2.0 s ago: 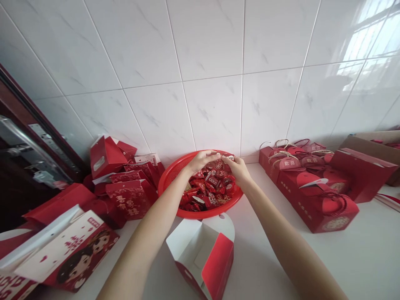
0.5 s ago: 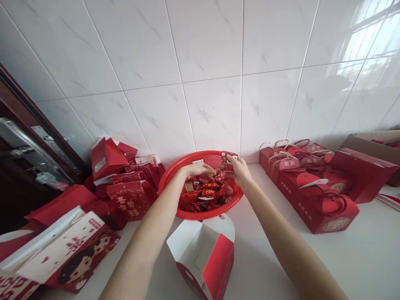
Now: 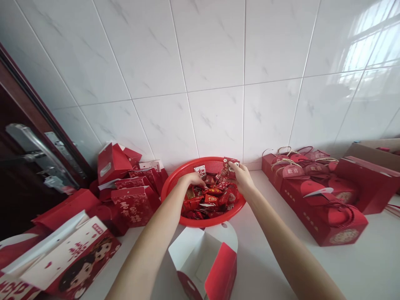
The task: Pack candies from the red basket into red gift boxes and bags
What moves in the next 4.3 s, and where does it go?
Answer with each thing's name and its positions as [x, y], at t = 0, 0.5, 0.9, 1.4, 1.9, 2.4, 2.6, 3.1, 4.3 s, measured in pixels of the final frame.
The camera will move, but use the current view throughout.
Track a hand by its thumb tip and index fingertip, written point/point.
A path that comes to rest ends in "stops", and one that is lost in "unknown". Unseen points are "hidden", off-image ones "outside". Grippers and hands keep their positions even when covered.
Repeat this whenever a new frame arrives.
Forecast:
left hand: [206, 187]/[202, 184] [211, 187]/[215, 179] [212, 174]/[215, 173] [210, 191]/[216, 185] [213, 181]/[214, 181] [210, 167]/[215, 169] [210, 169]/[213, 172] [212, 161]/[215, 159] [219, 165]/[219, 160]

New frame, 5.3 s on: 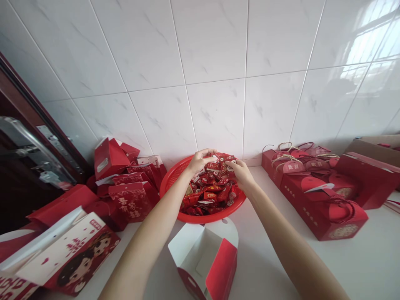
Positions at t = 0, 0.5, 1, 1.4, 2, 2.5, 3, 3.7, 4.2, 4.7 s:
left hand: [218, 159]/[217, 153] [220, 160]/[219, 155] [221, 159]/[219, 156] [214, 149]/[214, 151] [203, 154]/[203, 155] [204, 156]/[204, 157] [210, 180]/[212, 177] [214, 183]/[218, 182] [216, 176]/[218, 174] [208, 166]/[209, 169]

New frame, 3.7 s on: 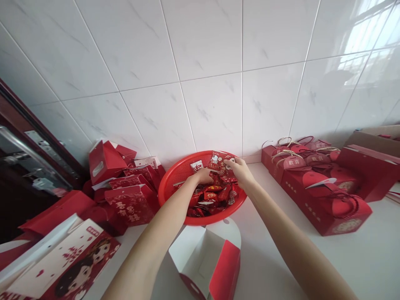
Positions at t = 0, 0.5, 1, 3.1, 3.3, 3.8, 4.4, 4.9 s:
left hand: [214, 182]/[218, 181] [216, 175]/[218, 173] [207, 165]/[208, 168] unknown

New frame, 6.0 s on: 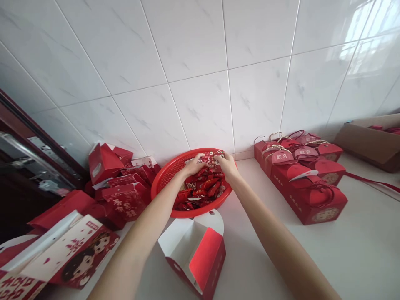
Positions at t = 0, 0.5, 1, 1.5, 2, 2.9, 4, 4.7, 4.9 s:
red plastic basket: [194, 183] [194, 183] [194, 183] [196, 183] [200, 184] [204, 175] [199, 160] stops
bunch of red candy packets: [216, 159] [215, 159] [215, 160] [211, 166] [213, 170] [216, 165] [216, 160] [211, 195] [211, 197]
left hand: [206, 164]/[205, 156] [209, 163]/[203, 170] [205, 177]/[204, 180] [207, 181]/[207, 179] [205, 169]/[206, 160] [178, 142]/[175, 139] [187, 173]/[192, 166] [209, 200]/[210, 202] [204, 197]/[206, 201]
right hand: [214, 156]/[215, 155] [213, 156]/[215, 156] [213, 157]/[215, 157] [213, 164]/[214, 165] [213, 173]/[214, 174] [208, 173]/[206, 175] [209, 166]/[212, 164] [209, 201]/[210, 195] [210, 201]/[209, 193]

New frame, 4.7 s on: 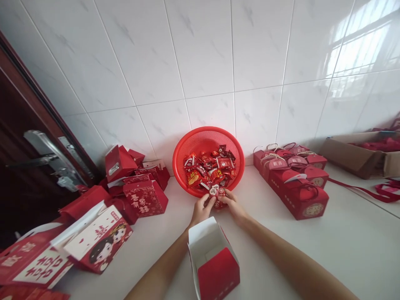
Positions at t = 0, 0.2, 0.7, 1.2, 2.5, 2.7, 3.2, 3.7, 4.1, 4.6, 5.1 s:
bunch of red candy packets: [219, 193] [219, 195] [219, 194] [219, 194] [224, 199] stops
left hand: [217, 197]/[217, 200] [213, 195]/[213, 200] [213, 196]/[212, 199] [213, 195]/[213, 201] [221, 205]/[220, 205] [221, 203]/[216, 211] [221, 202]/[215, 212] [206, 194]/[209, 196] [194, 191]/[197, 178] [196, 187]/[198, 176] [204, 179]/[208, 175]

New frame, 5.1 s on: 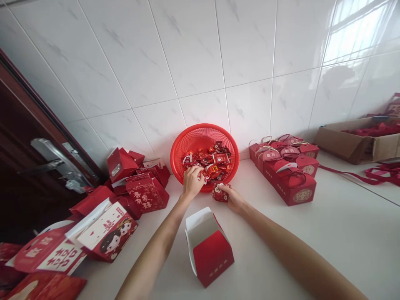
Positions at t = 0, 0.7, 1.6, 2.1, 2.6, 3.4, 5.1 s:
bunch of red candy packets: [221, 193] [221, 192] [223, 192] [222, 192] [222, 192] [236, 184] [230, 190]
red and white candy packet: hidden hidden [209, 181] [212, 184] [216, 188] [224, 201] [220, 185]
left hand: [200, 173]/[205, 170] [207, 183]/[213, 181] [206, 182]/[208, 180] [208, 184]/[208, 183] [214, 188]/[212, 186] [226, 200]/[222, 191] [222, 189]/[219, 188]
right hand: [216, 185]/[216, 187] [217, 190]/[216, 186] [218, 191]/[217, 188] [216, 188]/[215, 185] [217, 187]/[217, 186] [233, 178]/[234, 178] [225, 181]/[224, 184]

